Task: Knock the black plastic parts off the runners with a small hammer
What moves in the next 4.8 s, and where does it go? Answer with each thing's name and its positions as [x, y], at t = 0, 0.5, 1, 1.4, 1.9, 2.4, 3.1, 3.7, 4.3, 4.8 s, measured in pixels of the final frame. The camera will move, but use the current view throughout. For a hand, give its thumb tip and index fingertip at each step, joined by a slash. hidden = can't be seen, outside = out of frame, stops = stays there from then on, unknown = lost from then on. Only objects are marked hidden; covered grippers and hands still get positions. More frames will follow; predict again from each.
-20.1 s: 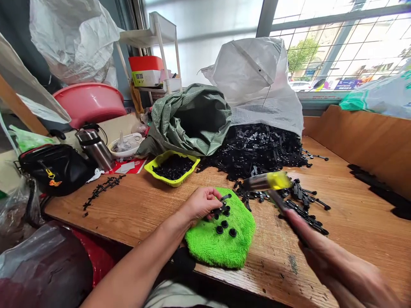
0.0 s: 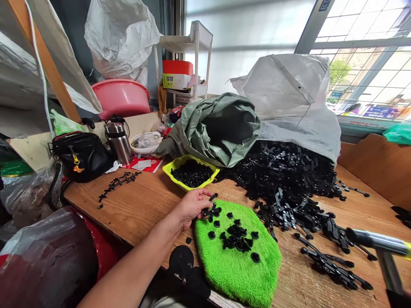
small hammer with yellow tip: hidden hidden [268, 215] [237, 214] [242, 210] [254, 212] [255, 219] [244, 218] hidden hidden
black plastic runner with round parts: [211, 208] [212, 207] [212, 208] [212, 205] [211, 208] [217, 205] [217, 209] [214, 211] [198, 221] [200, 239]
left hand: [212, 206]/[214, 197] [216, 205]/[215, 196] [217, 207]/[215, 197] [216, 205]/[216, 197] [218, 206]/[216, 199] [220, 208]/[215, 193] [225, 212]/[216, 194] [220, 212]/[214, 200] [205, 213]/[203, 210] [206, 232]/[209, 229]

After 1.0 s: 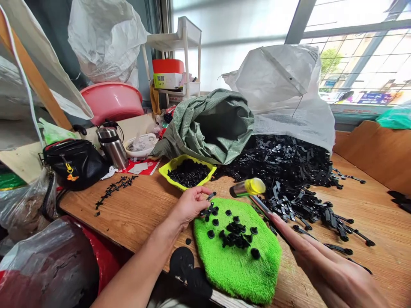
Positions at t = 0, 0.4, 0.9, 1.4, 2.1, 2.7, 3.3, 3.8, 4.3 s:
small hammer with yellow tip: [265, 210] [235, 212] [239, 207] [251, 209] [252, 215] [241, 215] hidden hidden [234, 231]
black plastic runner with round parts: [209, 207] [210, 204] [209, 207] [214, 204] [214, 208] [212, 210] [195, 222] [198, 239] [200, 236]
left hand: [214, 206]/[213, 196] [214, 204]/[213, 196] [215, 204]/[214, 197] [218, 206]/[212, 192] [222, 210]/[214, 192] [218, 210]/[211, 198] [202, 213]/[201, 210] [204, 232]/[208, 228] [203, 231]/[208, 232]
right hand: [291, 253]/[264, 219] [278, 241]/[246, 214] [280, 247]/[245, 214] [289, 249]/[258, 216] [296, 265]/[263, 228] [288, 266]/[253, 232] unknown

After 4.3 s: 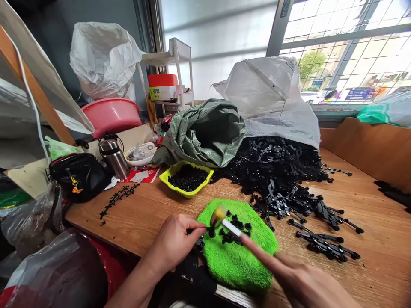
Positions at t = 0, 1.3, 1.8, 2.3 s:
small hammer with yellow tip: [232, 228] hidden hidden [252, 215]
left hand: [205, 232]/[209, 232] [229, 195]/[222, 192] [229, 198]/[223, 196] [231, 199]/[221, 195]

